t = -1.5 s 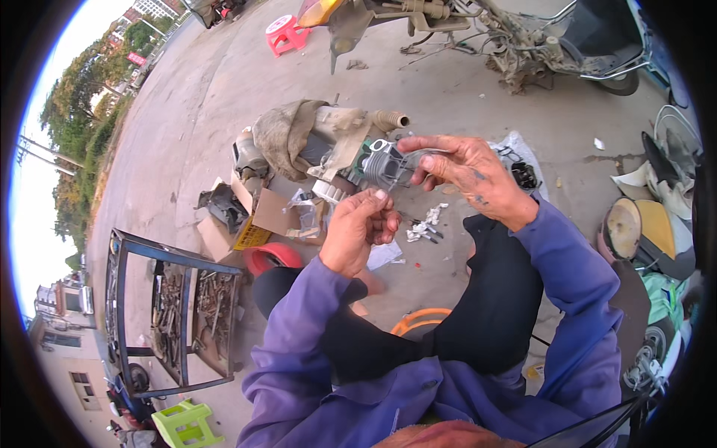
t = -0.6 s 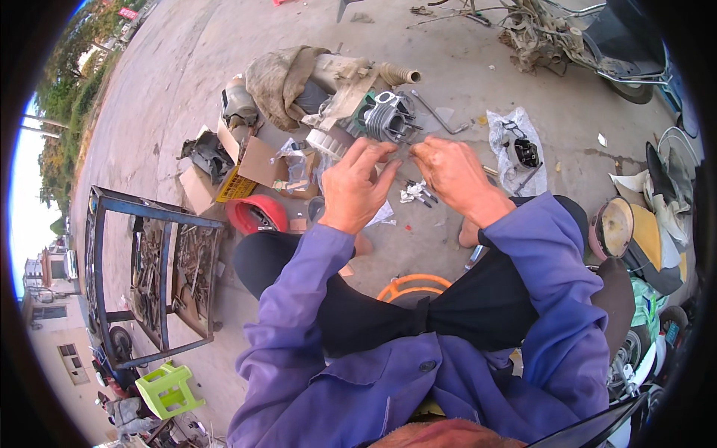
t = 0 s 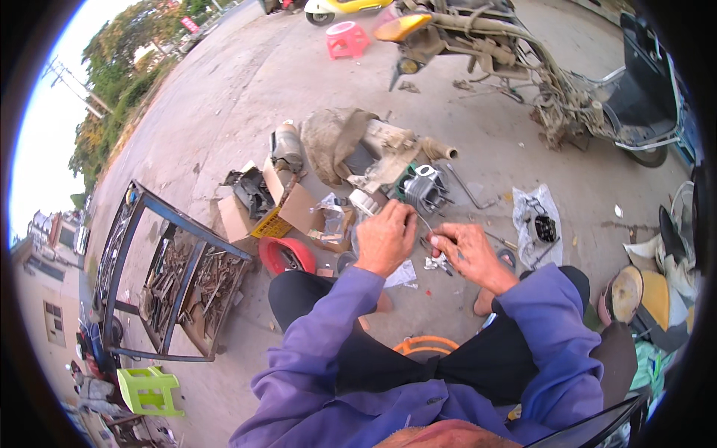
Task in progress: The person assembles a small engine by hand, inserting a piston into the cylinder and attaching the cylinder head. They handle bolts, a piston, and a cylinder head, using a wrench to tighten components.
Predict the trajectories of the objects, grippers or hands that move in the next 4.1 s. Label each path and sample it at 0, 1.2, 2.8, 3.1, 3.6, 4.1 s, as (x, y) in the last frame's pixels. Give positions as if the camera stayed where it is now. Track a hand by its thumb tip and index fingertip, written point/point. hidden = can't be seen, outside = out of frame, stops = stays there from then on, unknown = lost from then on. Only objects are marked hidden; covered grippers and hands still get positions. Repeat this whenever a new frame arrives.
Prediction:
left hand: (413, 217)/(410, 216) (410, 214)/(406, 214) (377, 211)/(385, 212) (406, 210)/(406, 208) (409, 204)/(405, 201) (420, 211)/(407, 203)
right hand: (437, 240)/(435, 242) (429, 248)/(426, 247) (411, 240)/(404, 239) (435, 238)/(432, 234) (435, 225)/(432, 230) (436, 229)/(433, 235)

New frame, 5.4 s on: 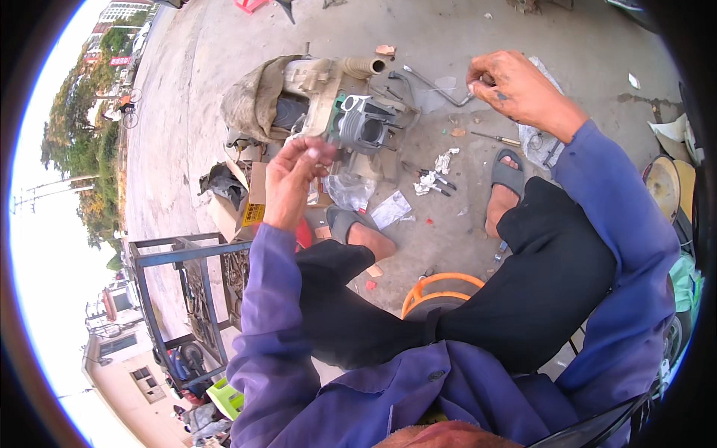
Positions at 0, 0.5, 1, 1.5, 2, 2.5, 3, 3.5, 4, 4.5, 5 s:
thin metal wire: (437, 86) (422, 100) (424, 107) (419, 108) (398, 125) hidden hidden hidden (393, 117) hidden hidden
left hand: (320, 154)/(325, 147) (398, 155)/(393, 153) (397, 142)/(395, 141) (390, 141)/(394, 140) (398, 171)/(398, 165) (338, 93)/(341, 97) (378, 82)/(370, 102) (391, 88)/(371, 106) (384, 94)/(374, 110) (381, 94)/(374, 110) (376, 92)/(371, 106)
right hand: (479, 84)/(483, 82) (451, 104)/(453, 104) (453, 112)/(452, 109) (449, 113)/(449, 110) (411, 120)/(408, 125) (398, 128)/(394, 131) (393, 130)/(390, 130) (400, 128)/(395, 128) (402, 123)/(394, 122) (395, 118)/(388, 118) (394, 116)/(386, 117)

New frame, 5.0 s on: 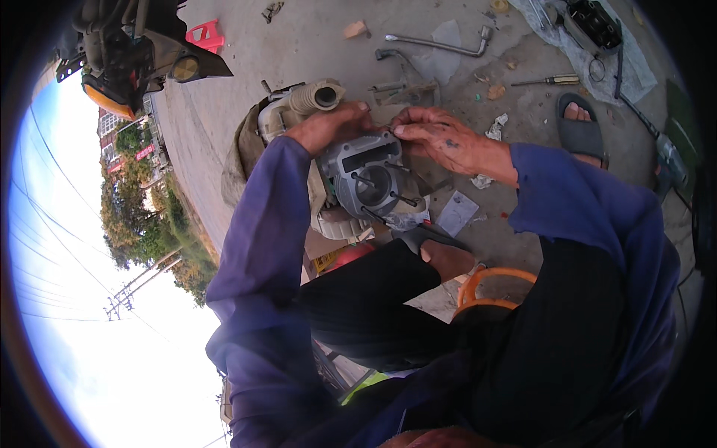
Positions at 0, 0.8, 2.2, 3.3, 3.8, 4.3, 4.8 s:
thin metal wire: hidden hidden hidden (425, 138) (395, 146) (388, 153) (390, 162)
left hand: (361, 104)/(368, 122) (363, 102)/(363, 128) (370, 101)/(384, 128) (349, 105)/(359, 126) (359, 104)/(365, 127) (367, 112)/(367, 132) (367, 128)/(368, 127)
right hand: (400, 129)/(392, 130) (420, 120)/(426, 120) (401, 132)/(392, 133) (469, 134)/(468, 125) (439, 146)/(436, 136) (431, 156)/(428, 148) (428, 150)/(418, 140)

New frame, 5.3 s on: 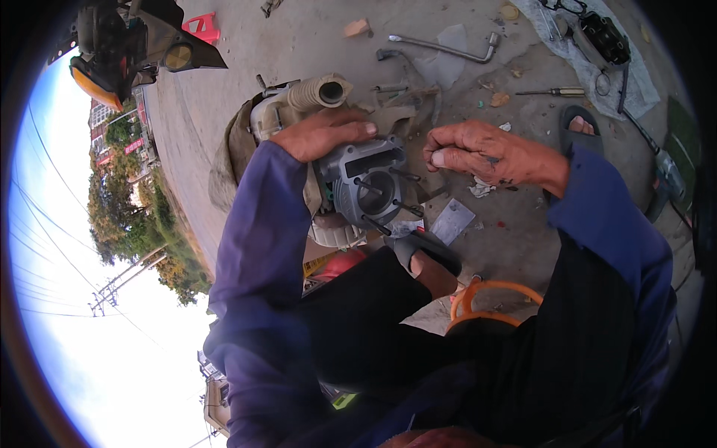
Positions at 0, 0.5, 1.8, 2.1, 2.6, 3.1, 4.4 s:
thin metal wire: (399, 165) (404, 161) (397, 155) (393, 151) hidden hidden (404, 157)
left hand: (369, 129)/(372, 134) (378, 134)/(375, 131) (369, 118)/(371, 134) (366, 118)/(370, 133) (364, 117)/(368, 134) (366, 117)/(368, 136) (359, 108)/(366, 133)
right hand: (434, 162)/(434, 163) (424, 167)/(431, 183) (419, 159)/(424, 149) (410, 155)/(420, 147) (408, 155)/(418, 151) (406, 154)/(423, 157) (421, 153)/(433, 153)

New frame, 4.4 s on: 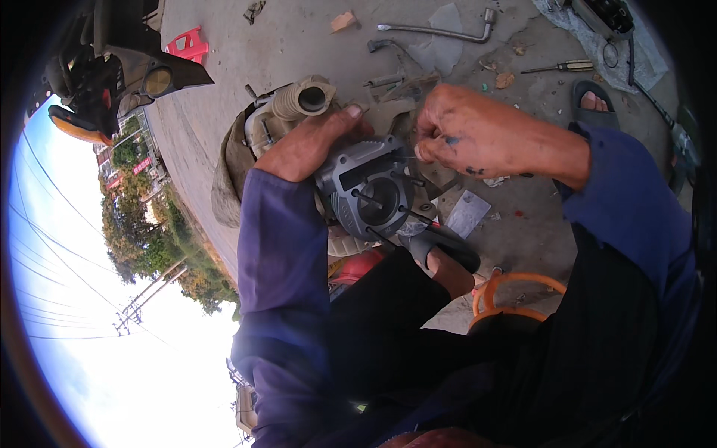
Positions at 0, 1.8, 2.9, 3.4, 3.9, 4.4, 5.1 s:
dark timing chain: hidden hidden hidden (386, 164) (390, 149) (409, 153) (413, 161)
left hand: (351, 110)/(364, 134) (383, 179)/(391, 160) (369, 183)/(371, 164) (372, 215)/(356, 169) (424, 235)/(444, 203) (392, 185)/(412, 151) (388, 184)/(400, 159)
right hand: (423, 151)/(437, 149) (447, 171)/(459, 181) (460, 133)/(457, 113) (402, 171)/(393, 157) (384, 154)/(415, 126) (367, 152)/(420, 134) (368, 170)/(417, 123)

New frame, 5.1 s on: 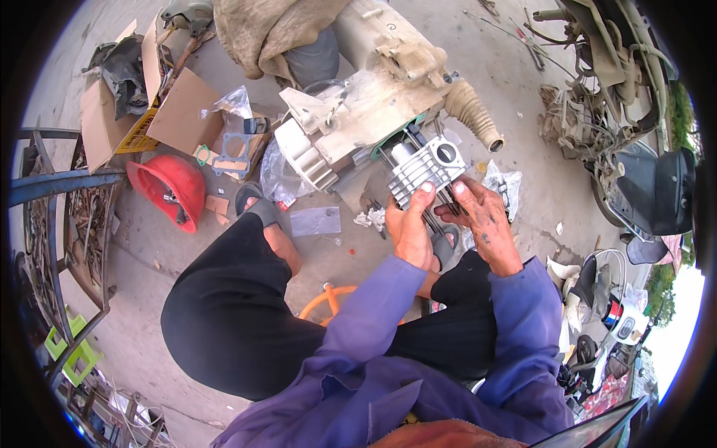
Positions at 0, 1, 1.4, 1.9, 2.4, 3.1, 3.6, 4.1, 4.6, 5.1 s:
silver finned cylinder block: (427, 169) (420, 161) (418, 159) (410, 151) (411, 151) (410, 152) (409, 145) (407, 145) (400, 141) (392, 132)
dark timing chain: (450, 197) (451, 188) (453, 184) (451, 178) (452, 180) (446, 187) (445, 181) (442, 183) (447, 180) (442, 171)
left hand: (423, 186)/(416, 175) (404, 167)/(408, 163) (399, 165)/(406, 162) (393, 158)/(401, 155) (394, 157)/(400, 154) (389, 155)/(396, 152) (389, 153)/(396, 151) (383, 154)/(391, 151) (376, 140)/(389, 141) (370, 135)/(378, 143)
right hand: (459, 184)/(451, 180) (459, 189)/(453, 183) (458, 192)/(454, 181) (457, 191)/(457, 180) (463, 195)/(449, 188) (460, 207)/(452, 193) (460, 207)/(450, 194) (460, 216)/(452, 203) (456, 213)/(451, 202) (459, 182)/(448, 194)

